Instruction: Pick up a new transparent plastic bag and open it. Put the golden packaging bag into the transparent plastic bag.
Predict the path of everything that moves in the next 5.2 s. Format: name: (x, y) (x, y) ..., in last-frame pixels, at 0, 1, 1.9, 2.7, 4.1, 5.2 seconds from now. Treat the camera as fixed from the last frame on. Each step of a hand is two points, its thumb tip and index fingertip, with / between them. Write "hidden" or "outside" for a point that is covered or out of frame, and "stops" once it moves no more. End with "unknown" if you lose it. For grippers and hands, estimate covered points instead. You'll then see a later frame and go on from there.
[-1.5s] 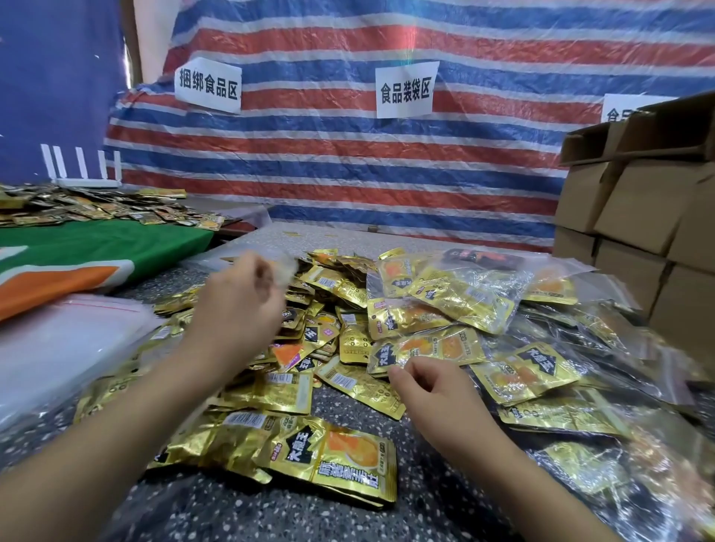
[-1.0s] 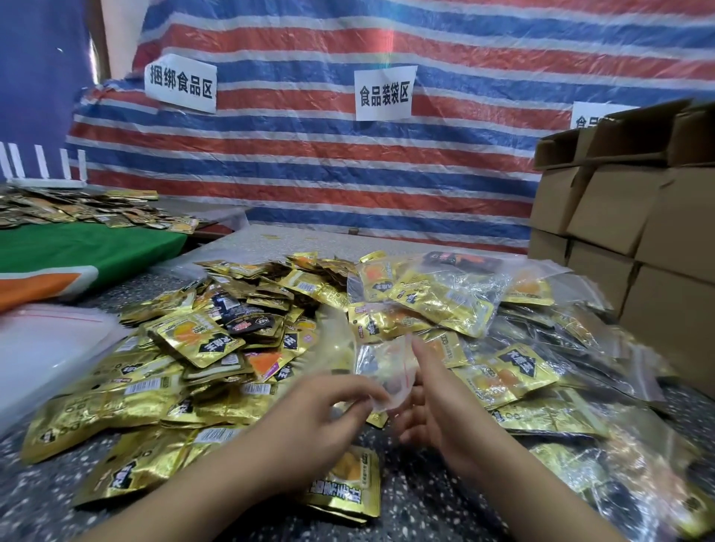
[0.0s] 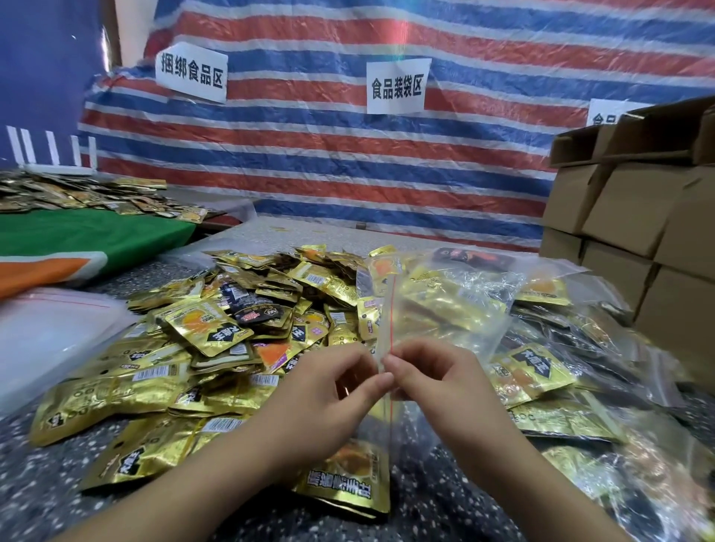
transparent zip bag: (430, 352) (428, 350) (456, 403) (437, 434) (348, 457) (358, 454)
black snack packet bundle: (251, 306) (251, 306) (251, 306) (251, 306) (236, 302) (244, 307)
left hand: (394, 376)/(381, 393) (392, 398)/(365, 403) (406, 394)/(416, 376) (371, 328)/(359, 372) (331, 380)/(327, 389) (331, 374)/(328, 384)
right hand: (382, 360)/(376, 369) (372, 367)/(372, 384) (428, 344)/(441, 373) (458, 347)/(443, 345) (245, 306)/(301, 299) (244, 308)/(274, 306)

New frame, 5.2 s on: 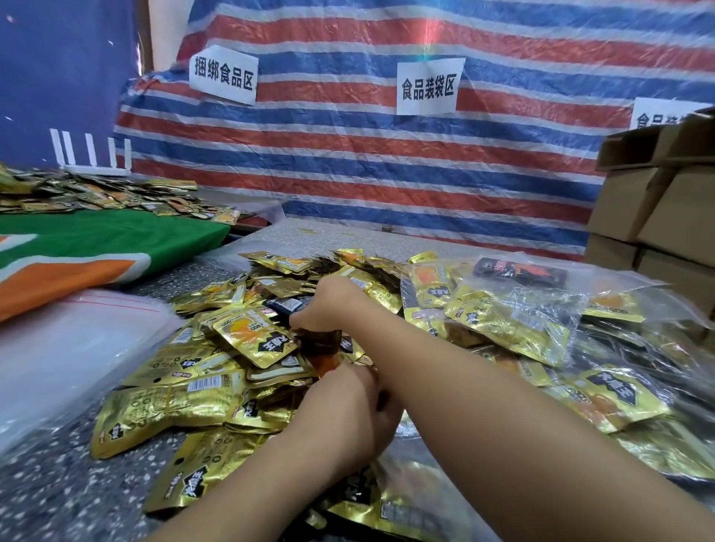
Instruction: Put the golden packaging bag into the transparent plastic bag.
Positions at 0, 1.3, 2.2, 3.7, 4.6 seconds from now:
transparent zip bag: (425, 481) (444, 481) (466, 491) (502, 497) (478, 484)
black snack packet bundle: (299, 316) (423, 357) (441, 372) (565, 341) (523, 405)
left hand: (391, 391)/(385, 400) (374, 313)/(364, 351) (386, 321)/(385, 363) (463, 393)/(444, 410) (433, 372)/(419, 360)
right hand: (291, 315)/(323, 314) (441, 353)/(433, 347) (440, 351)/(419, 367) (509, 311)/(475, 313) (473, 375)/(452, 353)

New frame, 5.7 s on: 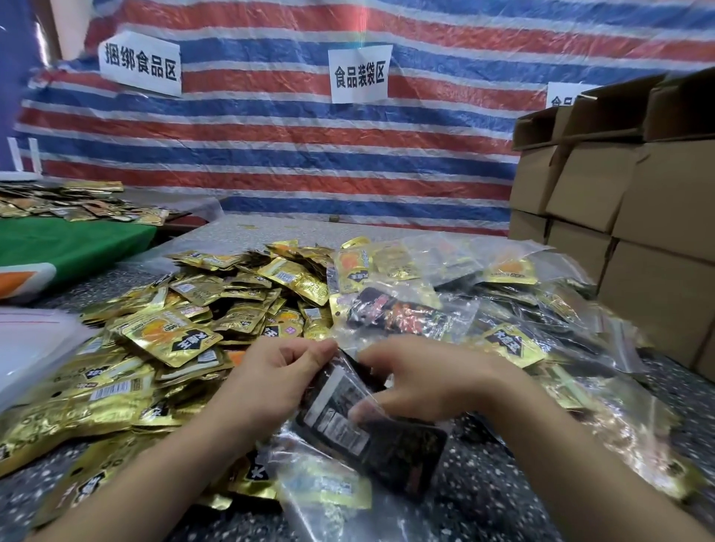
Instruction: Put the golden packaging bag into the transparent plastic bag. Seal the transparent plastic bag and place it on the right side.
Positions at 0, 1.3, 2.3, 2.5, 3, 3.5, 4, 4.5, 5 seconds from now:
transparent zip bag: (357, 458) (362, 405) (333, 424) (342, 416) (361, 396) (372, 399) (371, 405) (367, 409) (366, 408)
black snack packet bundle: (369, 430) (368, 456) (347, 452) (360, 454) (375, 455) stops
gold snack packet bundle: (241, 317) (241, 317) (233, 320) (248, 320) (332, 248) (400, 239) (411, 259) (409, 260) (399, 284)
left hand: (333, 336)/(343, 375) (310, 312)/(328, 319) (314, 349)/(322, 366) (312, 347)/(322, 363) (319, 342)/(323, 350) (327, 330)/(337, 346) (326, 332)/(335, 343) (327, 330)/(336, 346) (312, 316)/(335, 331)
right hand: (346, 411)/(354, 397) (340, 305)/(355, 326) (239, 305)/(263, 305) (254, 305)/(266, 311) (342, 239)/(329, 246) (416, 239)/(395, 230) (426, 261)/(407, 258) (416, 273)/(406, 254) (409, 295)/(397, 271)

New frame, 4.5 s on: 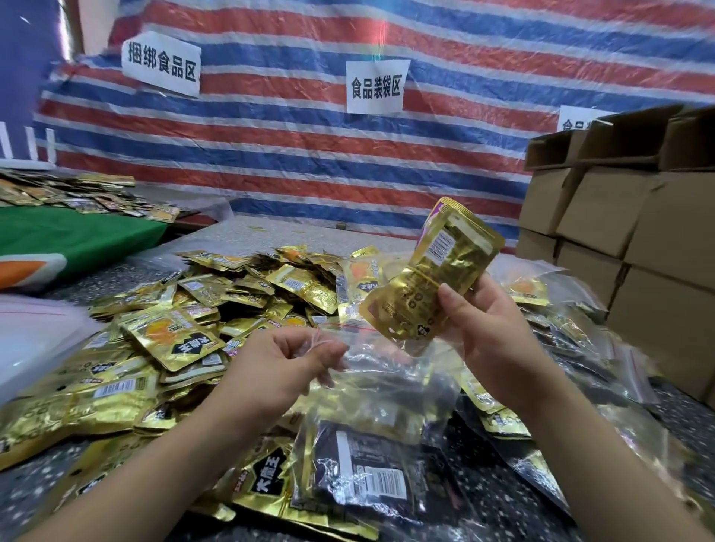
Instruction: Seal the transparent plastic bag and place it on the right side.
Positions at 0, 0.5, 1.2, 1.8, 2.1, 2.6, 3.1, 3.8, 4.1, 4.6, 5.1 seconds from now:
transparent zip bag: (380, 425) (378, 424) (376, 431) (383, 438) (387, 434) (385, 403) (395, 392) stops
black snack packet bundle: (382, 473) (380, 472) (379, 474) (389, 483) (396, 482) (388, 478) (396, 461) (390, 460) stops
gold snack packet bundle: (432, 275) (421, 299) (387, 366) (404, 384) (382, 395) (382, 386) (392, 391) stops
left hand: (343, 341)/(349, 358) (328, 325)/(349, 342) (331, 326)/(352, 367) (347, 353)/(361, 384) (345, 342)/(361, 364) (336, 277)/(359, 312) (343, 282)/(362, 300) (329, 289)/(345, 302) stops
right hand: (435, 288)/(424, 268) (426, 310)/(414, 284) (399, 376)/(380, 363) (412, 388)/(401, 388) (387, 383)/(390, 388) (408, 309)/(409, 318) (405, 292)/(414, 300) (345, 294)/(360, 309) (348, 291)/(350, 301) (339, 293)/(349, 307) (339, 292)/(351, 307)

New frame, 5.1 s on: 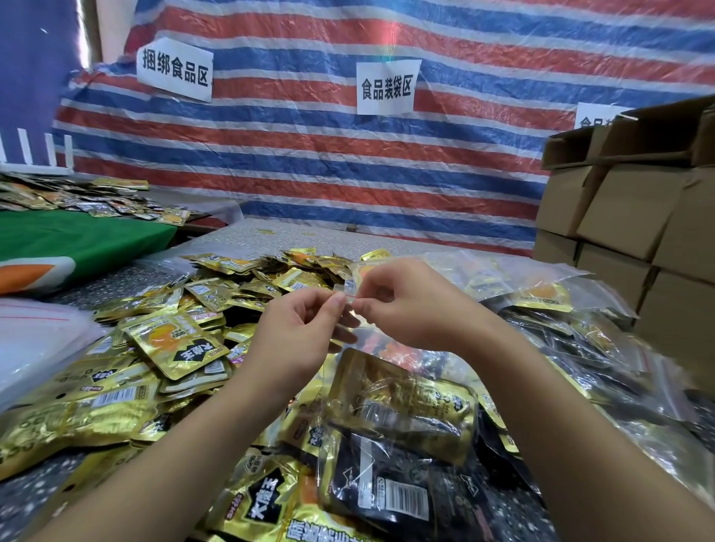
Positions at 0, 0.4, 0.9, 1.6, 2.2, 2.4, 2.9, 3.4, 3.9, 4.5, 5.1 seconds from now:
transparent zip bag: (402, 408) (401, 410) (400, 409) (398, 406) (382, 392) (383, 392) (386, 392) (390, 394) (383, 391) stops
black snack packet bundle: (402, 486) (401, 487) (400, 488) (399, 488) (382, 474) (382, 474) (384, 474) (386, 475) (381, 474) stops
gold snack packet bundle: (401, 405) (400, 406) (400, 406) (397, 405) (382, 394) (380, 391) (380, 392) (386, 395) (378, 391) stops
left hand: (336, 295)/(352, 310) (338, 299)/(351, 314) (337, 295)/(352, 309) (340, 289)/(353, 308) (325, 268)/(340, 293) (320, 265)/(336, 288) (315, 271)/(333, 301) (322, 275)/(339, 293) (314, 268)/(331, 290) (315, 269)/(333, 290) (352, 296)/(362, 304)
right hand: (347, 298)/(359, 314) (346, 302)/(353, 316) (344, 296)/(354, 307) (364, 300)/(376, 313) (377, 283)/(386, 296) (401, 287)/(411, 302) (418, 297)/(425, 309) (363, 287)/(369, 300) (434, 302)/(440, 316) (460, 309)/(459, 319) (425, 336)/(422, 342)

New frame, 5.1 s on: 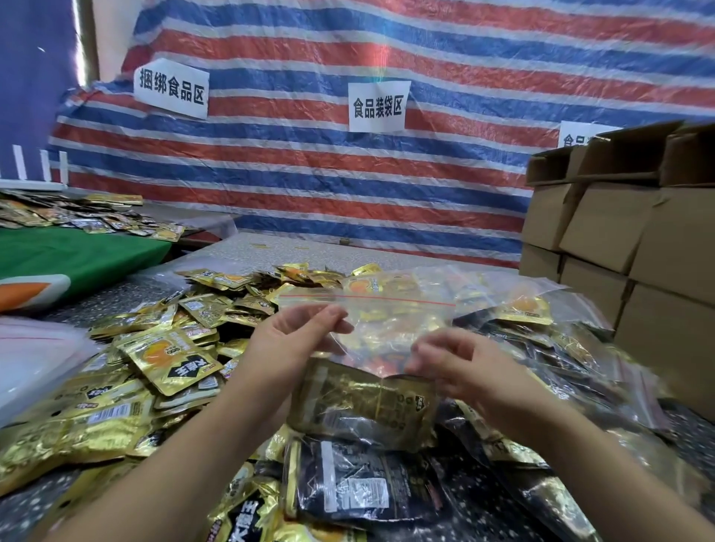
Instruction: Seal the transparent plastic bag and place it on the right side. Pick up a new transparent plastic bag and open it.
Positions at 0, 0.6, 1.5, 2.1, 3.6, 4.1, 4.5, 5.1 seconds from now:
transparent zip bag: (366, 402) (387, 355) (469, 296) (458, 302) (450, 311) stops
black snack packet bundle: (364, 481) (371, 417) (441, 298) (435, 310) (437, 323) stops
gold snack packet bundle: (363, 405) (387, 327) (485, 270) (468, 277) (466, 286) stops
transparent zip bag: hidden hidden hidden (16, 360) (16, 360) outside (116, 330) (350, 377)
left hand: (341, 313)/(350, 321) (358, 327)/(352, 347) (333, 325)/(326, 321) (336, 333)/(336, 333) (80, 335)/(44, 346) (31, 361)/(32, 383) (188, 276)/(204, 274) (379, 379)/(411, 372)
right hand: (409, 351)/(408, 356) (421, 354)/(414, 342) (478, 289)/(487, 286) (474, 282)/(497, 273) (360, 402)/(368, 410) (361, 403)/(367, 413) (361, 399)/(366, 411) (426, 340)/(391, 387)

